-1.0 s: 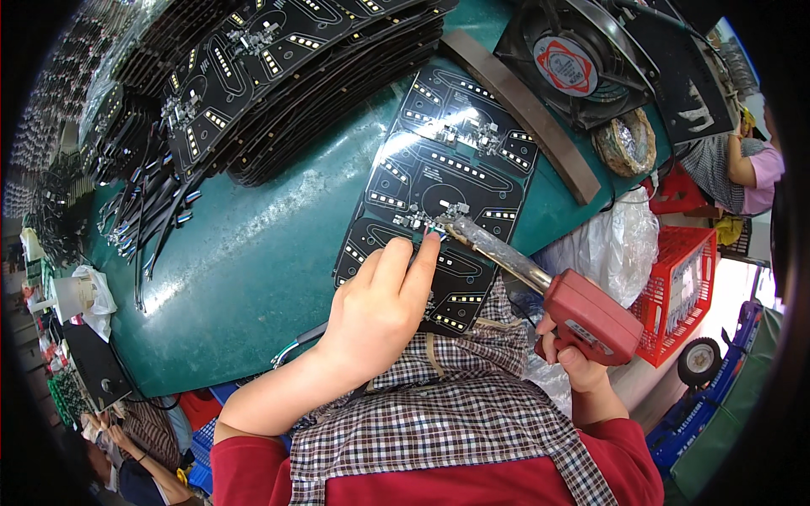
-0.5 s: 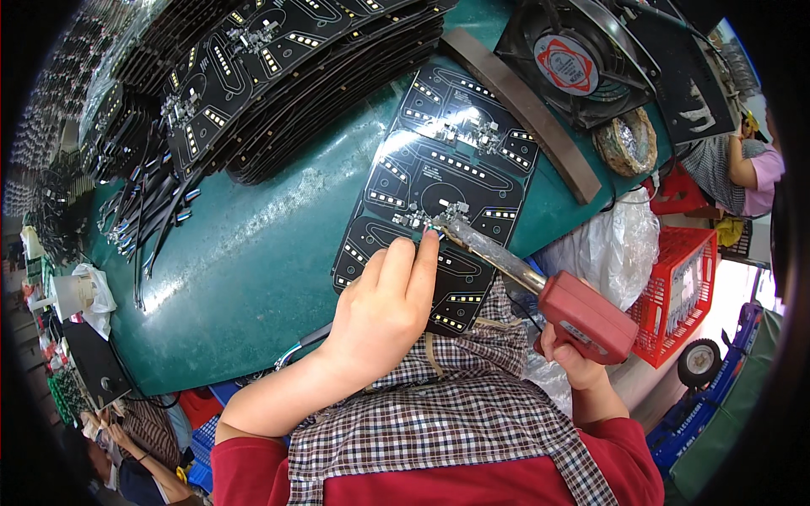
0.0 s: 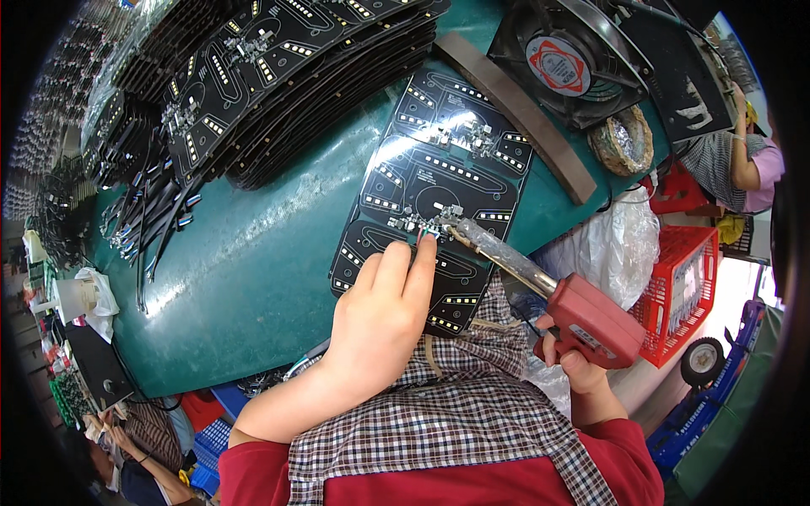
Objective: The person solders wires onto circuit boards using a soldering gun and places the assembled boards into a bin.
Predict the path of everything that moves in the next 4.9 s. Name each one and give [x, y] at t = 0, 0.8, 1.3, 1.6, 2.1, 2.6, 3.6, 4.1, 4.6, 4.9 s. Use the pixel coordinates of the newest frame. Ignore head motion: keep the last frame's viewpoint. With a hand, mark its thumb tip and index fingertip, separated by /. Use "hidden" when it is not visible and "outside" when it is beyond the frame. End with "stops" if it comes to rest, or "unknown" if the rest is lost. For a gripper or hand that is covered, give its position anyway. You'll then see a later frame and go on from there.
red soldering gun: [572, 307] [561, 309] [565, 311] [558, 317] [610, 292] [567, 305] [607, 259] [621, 260] [607, 263] [602, 247]
black cable with colored wire ends: [319, 349] [420, 240] [420, 241] [422, 239] [450, 236] [428, 236] [403, 321] [403, 321] hidden hidden
black cable with colored wire ends: hidden hidden hidden hidden [161, 229] [161, 229] [144, 240] [219, 228] [457, 152] [456, 146]
left hand: [407, 291]/[426, 237] [411, 287]/[422, 237] [412, 283]/[429, 244] [415, 284]/[427, 237] [441, 281]/[447, 236] [422, 279]/[433, 239] [191, 209]/[181, 190] [237, 242]/[230, 213] [433, 215]/[445, 166] [441, 195]/[445, 164]
right hand: [553, 363]/[562, 282] [540, 365]/[554, 290] [549, 366]/[561, 284] [526, 350]/[553, 296] [596, 339]/[590, 282] [542, 359]/[543, 303] [597, 309]/[597, 265] [605, 308]/[604, 263] [590, 320]/[592, 249] [590, 305]/[587, 233]

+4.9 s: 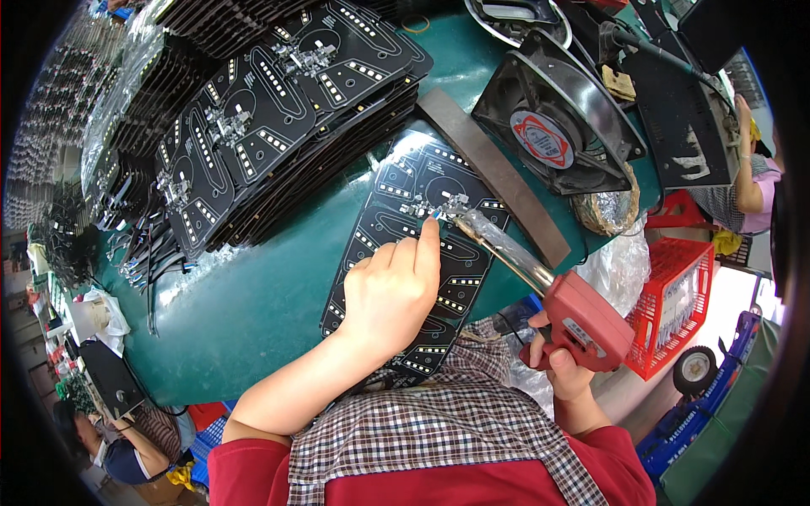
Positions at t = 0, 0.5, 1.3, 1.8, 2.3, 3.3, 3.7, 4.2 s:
red soldering gun: [571, 304] [560, 288] [562, 289] [559, 289] [559, 292] [560, 300] [554, 299] [558, 308]
right hand: [549, 359]/[561, 284] [551, 339]/[548, 280] [544, 350]/[557, 271] [539, 348]/[551, 274] [537, 349]/[554, 272] [536, 353]/[556, 282] [531, 352]/[546, 288] [538, 354]/[543, 295]

